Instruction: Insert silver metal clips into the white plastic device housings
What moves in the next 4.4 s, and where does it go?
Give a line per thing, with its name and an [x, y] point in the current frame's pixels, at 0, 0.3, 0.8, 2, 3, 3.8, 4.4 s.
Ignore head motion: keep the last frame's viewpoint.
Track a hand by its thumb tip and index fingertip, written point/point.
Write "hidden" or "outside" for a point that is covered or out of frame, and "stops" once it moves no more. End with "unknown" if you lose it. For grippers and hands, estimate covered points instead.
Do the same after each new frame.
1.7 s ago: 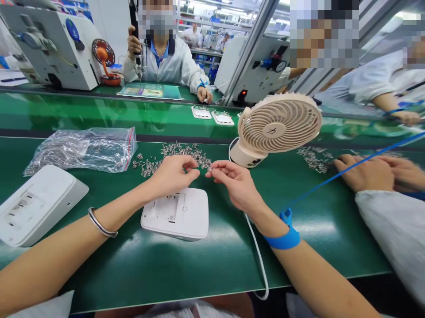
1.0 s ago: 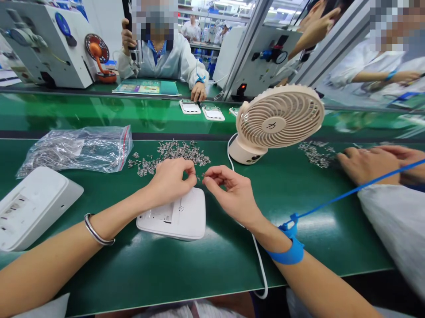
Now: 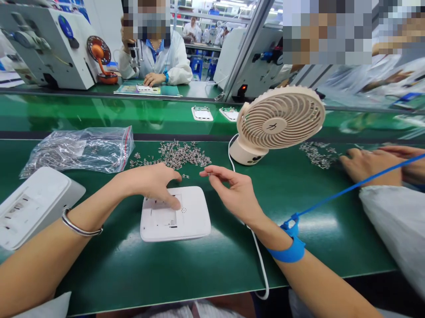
white plastic device housing: [175, 214] [183, 203] [190, 213] [191, 213] [183, 211] stops
small silver metal clip: [201, 174] [206, 168] [197, 174] [204, 184] [200, 191] [200, 192] hidden
left hand: [180, 205]/[180, 181] [184, 192]/[180, 168] [198, 188]/[184, 175] [199, 183]/[198, 184] [187, 189]/[186, 189] [193, 189]/[191, 188] [194, 191]/[191, 191]
right hand: [211, 176]/[202, 171] [214, 171]/[208, 167] [209, 183]/[201, 173] [210, 186]/[209, 191] [206, 194]/[205, 201] [208, 193]/[199, 198] [211, 205]/[195, 199]

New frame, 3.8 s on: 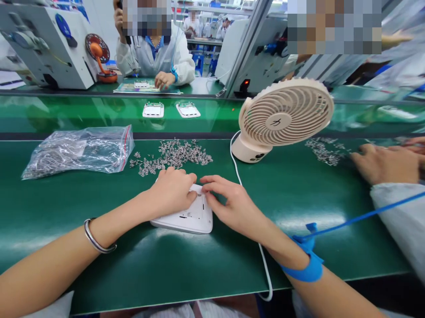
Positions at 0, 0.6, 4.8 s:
left hand: [193, 189]/[192, 187] [194, 190]/[191, 190] [172, 294]/[169, 269]
right hand: [208, 193]/[199, 198] [211, 204]/[195, 199] [208, 219]/[213, 212]

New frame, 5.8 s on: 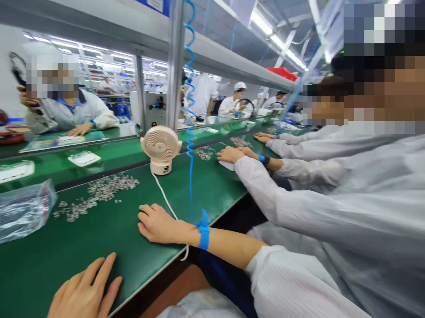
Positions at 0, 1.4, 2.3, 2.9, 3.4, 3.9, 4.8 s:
clear zip bag with red seal: [23, 210] outside outside [26, 228] [34, 229] [17, 242] outside
handful of silver metal clips: hidden hidden hidden outside outside outside [106, 186]
right hand: [139, 225]/[144, 223] [34, 199]/[32, 205] unknown

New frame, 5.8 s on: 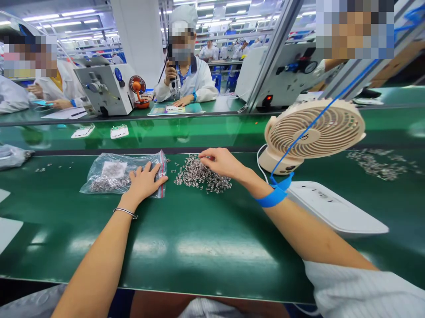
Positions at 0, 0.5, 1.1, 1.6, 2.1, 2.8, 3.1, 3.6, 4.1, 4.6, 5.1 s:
white plastic device housing: [335, 208] [335, 208] [317, 208] [347, 220] [218, 234] stops
small silver metal clip: hidden hidden hidden hidden hidden [226, 169] [220, 170] [213, 192] [211, 186] stops
left hand: [165, 176]/[160, 164] [158, 159]/[150, 144] [217, 204]/[218, 189] [191, 138]/[183, 107] [222, 227]/[212, 212] [224, 229]/[216, 215] [218, 205]/[214, 196] [213, 191]/[209, 200] [211, 186]/[210, 195] [211, 188]/[210, 186] [208, 187]/[208, 199]
right hand: [202, 160]/[196, 161] [199, 155]/[194, 155] [300, 207]/[319, 181] [326, 217]/[324, 189] [216, 193]/[207, 189] [229, 170]/[224, 172] [223, 171]/[215, 167] [216, 192]/[202, 191] [211, 185]/[218, 198] [216, 187]/[216, 198] [219, 184]/[216, 194]

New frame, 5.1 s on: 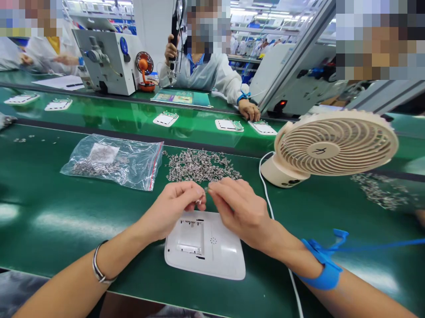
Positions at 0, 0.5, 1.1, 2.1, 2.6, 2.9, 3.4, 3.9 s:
white plastic device housing: [205, 245] [205, 245] [206, 243] [190, 226] [190, 226] [192, 226] [190, 227] [187, 221]
small silver metal clip: [208, 188] [224, 173] [226, 189] [216, 205] [208, 208] [208, 209] hidden hidden
left hand: [203, 190]/[201, 204] [196, 182]/[193, 187] [195, 226]/[203, 197] [190, 198]/[179, 197] [193, 202]/[189, 206] [201, 205]/[190, 207] [200, 206]/[191, 207] [185, 183]/[178, 173]
right hand: [216, 189]/[210, 199] [230, 175]/[228, 181] [232, 190]/[231, 200] [218, 209]/[217, 217] [213, 210]/[208, 216] [213, 211]/[208, 217] [216, 222]/[205, 215] [214, 219]/[211, 198]

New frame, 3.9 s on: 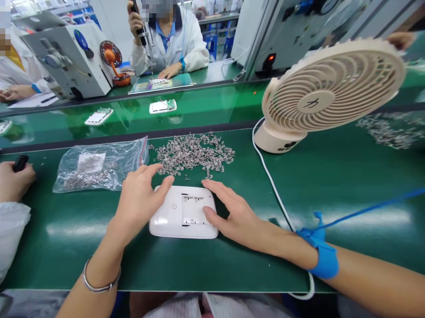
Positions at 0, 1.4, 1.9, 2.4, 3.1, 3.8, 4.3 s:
white plastic device housing: [183, 212] [5, 243] stops
clear zip bag with red seal: [103, 166] [105, 166] [127, 163] [149, 160] [182, 128] [151, 75] [125, 167]
left hand: [170, 177]/[164, 167] [140, 154]/[137, 154] unknown
right hand: [207, 205]/[201, 185] [204, 211]/[198, 211] [204, 208]/[199, 210] [180, 160]/[184, 162] [213, 153]/[215, 152] [222, 146]/[217, 149] [201, 167]/[199, 148]

